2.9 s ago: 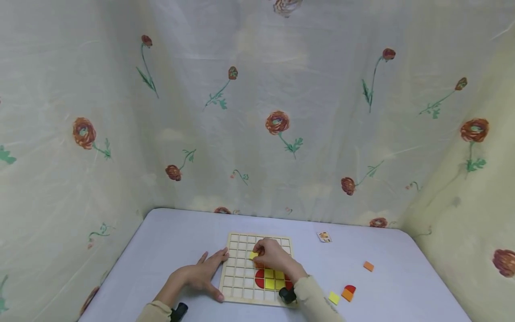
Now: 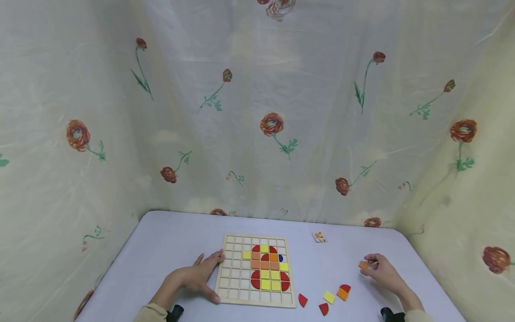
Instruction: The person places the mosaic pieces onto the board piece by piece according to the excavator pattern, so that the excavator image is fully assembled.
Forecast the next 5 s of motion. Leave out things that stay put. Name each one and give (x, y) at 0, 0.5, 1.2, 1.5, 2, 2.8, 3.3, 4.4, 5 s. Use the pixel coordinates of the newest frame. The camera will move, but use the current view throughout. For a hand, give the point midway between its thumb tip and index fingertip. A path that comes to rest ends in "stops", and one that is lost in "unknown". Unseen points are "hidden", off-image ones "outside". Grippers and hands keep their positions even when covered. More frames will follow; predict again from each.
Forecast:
orange square tile: (364, 265) (361, 266) (276, 262) (249, 257) (237, 254) stops
red quarter-circle tile: (345, 288) (345, 288) (345, 288) (345, 288) (345, 288) (345, 288) (345, 288) (317, 273) (239, 255)
right hand: (361, 258) (360, 261) (280, 256) (255, 252) (244, 249) (278, 260) (344, 279) (319, 267) (247, 249)

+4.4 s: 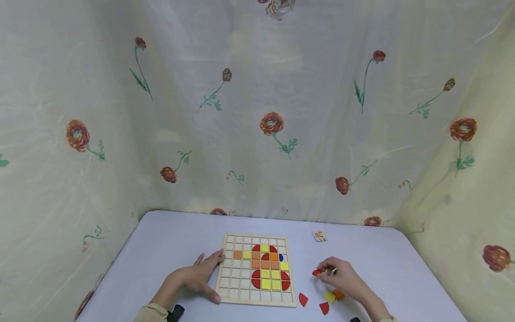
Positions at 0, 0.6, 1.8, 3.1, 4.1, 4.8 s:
red quarter-circle tile: (317, 272) (240, 254) (228, 254) stops
orange square tile: (339, 294) (339, 294) (339, 294) hidden (340, 295) (291, 276)
right hand: (319, 266) (247, 248) (235, 248) (280, 272) (339, 286) (293, 268)

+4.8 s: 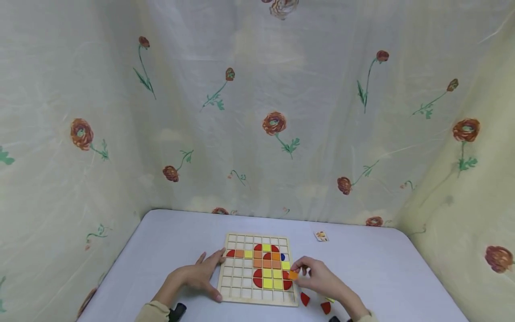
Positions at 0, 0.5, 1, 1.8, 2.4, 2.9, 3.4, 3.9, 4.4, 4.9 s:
orange square tile: (293, 276) (233, 264) (229, 262) stops
yellow square tile: (331, 300) (331, 300) (331, 300) (331, 296) (331, 294) (320, 286) (266, 273) (228, 273) stops
right hand: (295, 268) (240, 259) (236, 255) (287, 269) (328, 285) (319, 278) (269, 266) (234, 268) (232, 266) (234, 264)

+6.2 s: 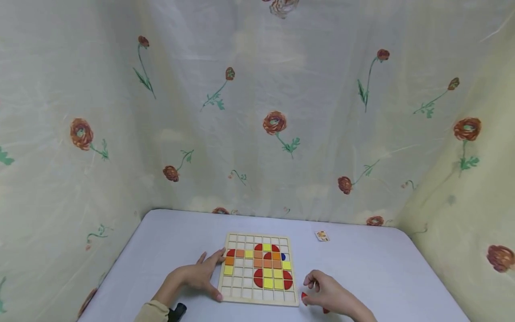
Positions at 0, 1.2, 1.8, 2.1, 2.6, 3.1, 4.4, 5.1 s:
red quarter-circle tile: (304, 297) (256, 285) (227, 278) stops
red quarter-circle tile: (326, 310) (326, 310) (326, 310) (326, 310) (326, 310) (326, 310) (327, 307) (303, 308)
right hand: (304, 285) (259, 278) (232, 274) (232, 272) (233, 274) (234, 272) (329, 299) (320, 294)

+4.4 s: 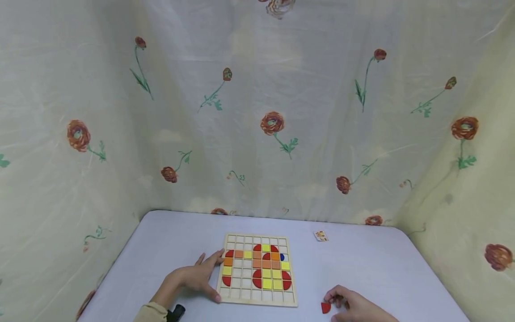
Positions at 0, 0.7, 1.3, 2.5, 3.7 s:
red quarter-circle tile: (326, 307) (302, 308) (302, 308) (245, 282) (234, 281)
right hand: (328, 299) (319, 294) (304, 297) (248, 276) unknown

